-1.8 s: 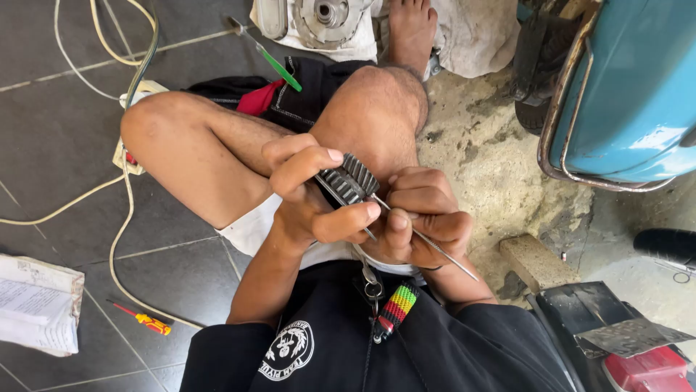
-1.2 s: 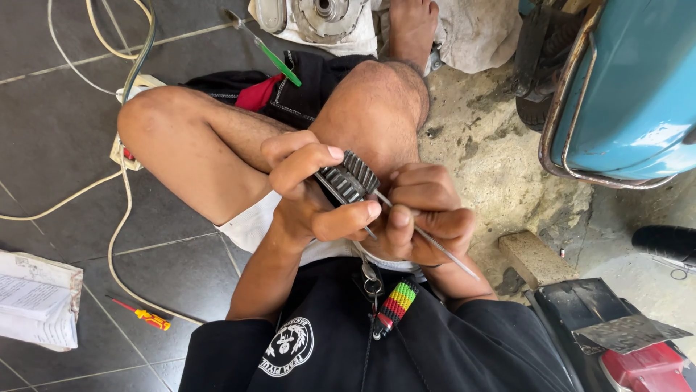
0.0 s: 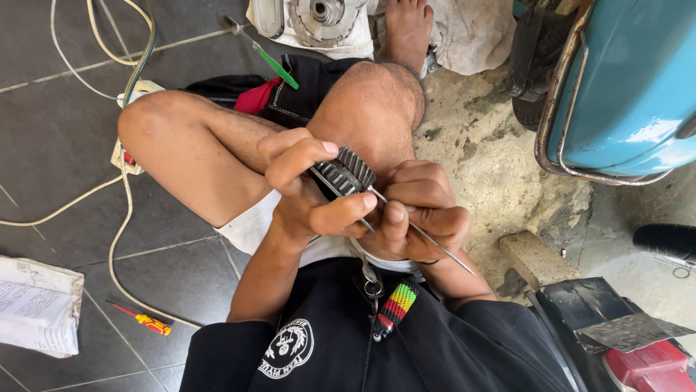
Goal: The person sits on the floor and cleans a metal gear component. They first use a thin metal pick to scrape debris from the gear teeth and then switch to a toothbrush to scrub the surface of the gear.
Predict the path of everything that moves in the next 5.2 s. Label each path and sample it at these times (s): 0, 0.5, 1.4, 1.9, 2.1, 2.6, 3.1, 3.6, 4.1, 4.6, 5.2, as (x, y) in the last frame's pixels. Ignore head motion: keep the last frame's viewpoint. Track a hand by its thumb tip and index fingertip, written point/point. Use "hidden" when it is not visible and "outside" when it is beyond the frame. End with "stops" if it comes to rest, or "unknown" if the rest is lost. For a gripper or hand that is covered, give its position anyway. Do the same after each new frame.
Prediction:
metal double gear with disc: (343, 175) (342, 180) (339, 175) (285, 175) (324, 190) (296, 211) (264, 265) (259, 277) (266, 272) (275, 258) (281, 276)
thin metal pick: (423, 233) (428, 229) (433, 231) (447, 230) (475, 193) (406, 269) (386, 365) outside outside outside outside
left hand: (375, 207)/(368, 207) (373, 212)/(370, 215) (380, 213)/(366, 205) (323, 189)/(258, 155) (362, 195)/(296, 160) (346, 211)/(270, 196) (327, 266)/(263, 268) (328, 290)/(255, 287) (325, 290)/(279, 281) (342, 277)/(291, 280) (348, 275)/(285, 329)
right hand: (396, 207)/(414, 215) (402, 201)/(419, 214) (409, 210)/(431, 218) (410, 210)/(435, 160) (446, 159)/(466, 158) (361, 257)/(390, 235) (336, 296)/(364, 335) (341, 321)/(331, 343) (328, 358)/outside (345, 362)/outside (361, 382)/outside

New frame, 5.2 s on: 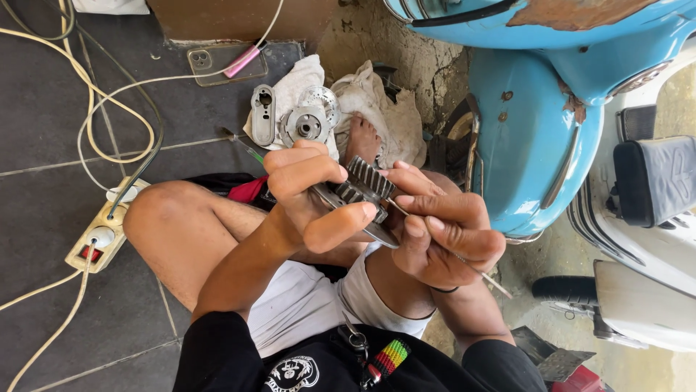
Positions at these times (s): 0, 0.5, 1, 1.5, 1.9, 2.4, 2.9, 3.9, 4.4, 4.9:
thin metal pick: (449, 247) (453, 251) (457, 250) (453, 254) (460, 253) (455, 254) (458, 247) (467, 255) (477, 219) (458, 199)
left hand: (389, 198)/(368, 215) (373, 189)/(365, 212) (379, 189)/(372, 215) (373, 204)/(365, 213) (379, 189)/(369, 217) (388, 194)/(378, 219) (386, 195)/(382, 213) (391, 194)/(385, 234) (403, 228)/(377, 199) (407, 237)/(380, 206)
right hand: (415, 224)/(443, 225) (418, 228)/(451, 232) (424, 224)/(434, 224) (414, 224)/(416, 226) (428, 231)/(450, 230) (420, 226)/(432, 230) (421, 225)/(451, 224) (434, 239)/(460, 236) (450, 215)/(466, 204) (420, 184)/(418, 171)

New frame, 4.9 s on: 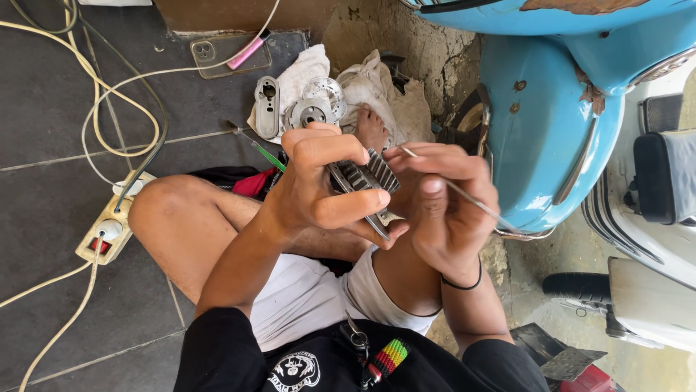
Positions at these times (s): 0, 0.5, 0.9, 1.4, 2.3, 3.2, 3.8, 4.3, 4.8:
metal double gear with disc: (363, 181) (357, 177) (376, 186) (344, 132) (348, 160) (347, 166) (337, 148) (338, 148) (346, 160)
thin metal pick: (460, 191) (419, 193) (436, 194) (470, 211) (440, 228) (434, 226) (460, 153) (477, 188) (505, 187)
left hand: (409, 231)/(380, 198) (416, 238)/(382, 190) (407, 164)/(397, 86) (309, 124)/(362, 99) (315, 160)/(372, 132) (313, 169)/(368, 137) (310, 151)/(355, 120) (314, 154)/(353, 116) (324, 173)/(358, 127)
right hand: (421, 175)/(419, 162) (391, 185)/(394, 178) (408, 187)/(410, 173) (443, 199)/(418, 162) (405, 201)/(433, 206) (409, 197)/(431, 206) (444, 192)/(467, 170) (506, 213)/(489, 193) (472, 173)/(470, 159)

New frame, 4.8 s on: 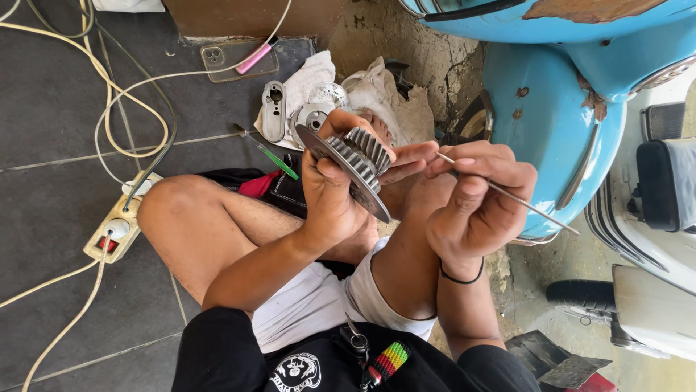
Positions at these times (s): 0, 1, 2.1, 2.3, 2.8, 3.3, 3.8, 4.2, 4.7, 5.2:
metal double gear with disc: (350, 166) (355, 184) stops
thin metal pick: (507, 193) (451, 246) (445, 250) (441, 252) (439, 251) (433, 252) (438, 253) (439, 252) stops
left hand: (329, 177)/(363, 133) (373, 170)/(368, 149) (378, 179)/(367, 152) (386, 192)/(364, 152) (384, 182)/(365, 154) (391, 203)/(362, 154) (391, 194)/(363, 152) (390, 198)/(363, 155) (391, 196)/(365, 157) (392, 192)/(368, 156)
right hand: (474, 179)/(473, 165) (404, 207)/(437, 214) (402, 213)/(412, 219) (397, 213)/(415, 221) (395, 210)/(415, 220) (388, 209)/(412, 222) (393, 208)/(418, 222) (395, 208)/(420, 222) (404, 210)/(429, 221) (398, 209)/(423, 220)

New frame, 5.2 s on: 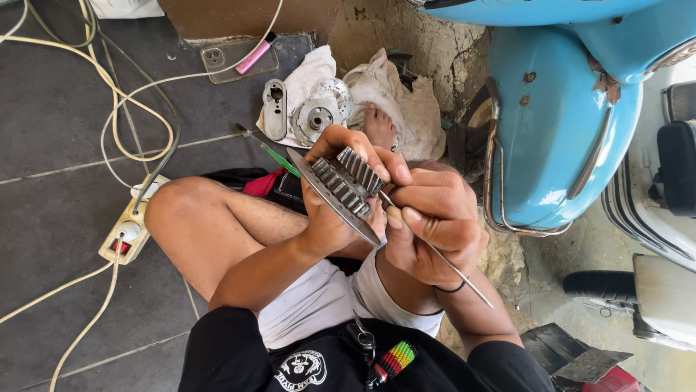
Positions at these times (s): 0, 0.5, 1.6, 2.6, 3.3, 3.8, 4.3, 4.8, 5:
thin metal pick: (437, 250) (436, 248) (439, 242) (433, 244) (435, 245) (436, 243) (434, 244) (430, 242) (447, 231)
left hand: (384, 189)/(357, 154) (386, 192)/(358, 154) (367, 171)/(362, 145) (357, 164)/(359, 142) (360, 169)/(362, 146) (318, 178)/(362, 146) (329, 170)/(362, 146) (306, 172)/(362, 144) (342, 170)/(351, 137)
right hand: (389, 207)/(415, 218) (394, 205)/(418, 216) (396, 201)/(419, 211) (388, 200)/(417, 216) (393, 200)/(416, 213) (397, 203)/(419, 213) (390, 200)/(418, 216) (389, 197)/(415, 213) (403, 188)/(438, 202)

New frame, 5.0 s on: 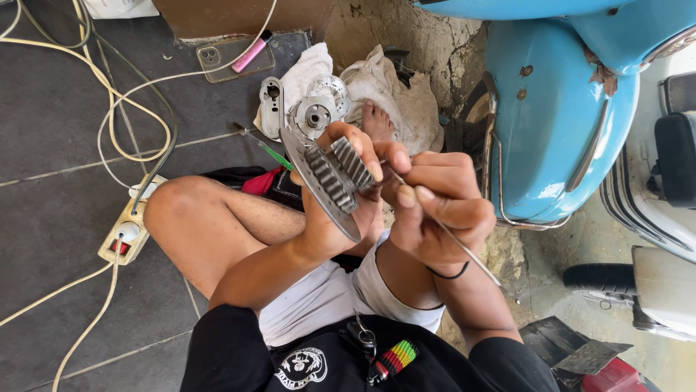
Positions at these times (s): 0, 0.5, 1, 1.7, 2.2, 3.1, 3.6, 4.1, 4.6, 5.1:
metal double gear with disc: (331, 177) (341, 165) (345, 169) (342, 168) (342, 161) (341, 166) (342, 167) (338, 169) (342, 168) (347, 173)
thin metal pick: (445, 228) (435, 229) (437, 229) (441, 230) (438, 220) (433, 231) (431, 232) (421, 238) (433, 231) (437, 233)
left hand: (340, 168)/(349, 135) (335, 158)/(359, 132) (353, 164)/(359, 134) (352, 161)/(358, 132) (338, 158)/(357, 126) (324, 184)/(362, 137) (323, 190)/(359, 136) (349, 169)/(356, 137) (358, 169)/(360, 136) (347, 181)/(361, 138)
right hand: (401, 186)/(436, 198) (390, 193)/(419, 203) (393, 185)/(426, 200) (396, 199)/(429, 207) (394, 188)/(423, 195) (389, 196)/(421, 211) (388, 193)/(422, 211) (376, 194)/(409, 214) (390, 191)/(420, 208) (395, 196)/(434, 212)

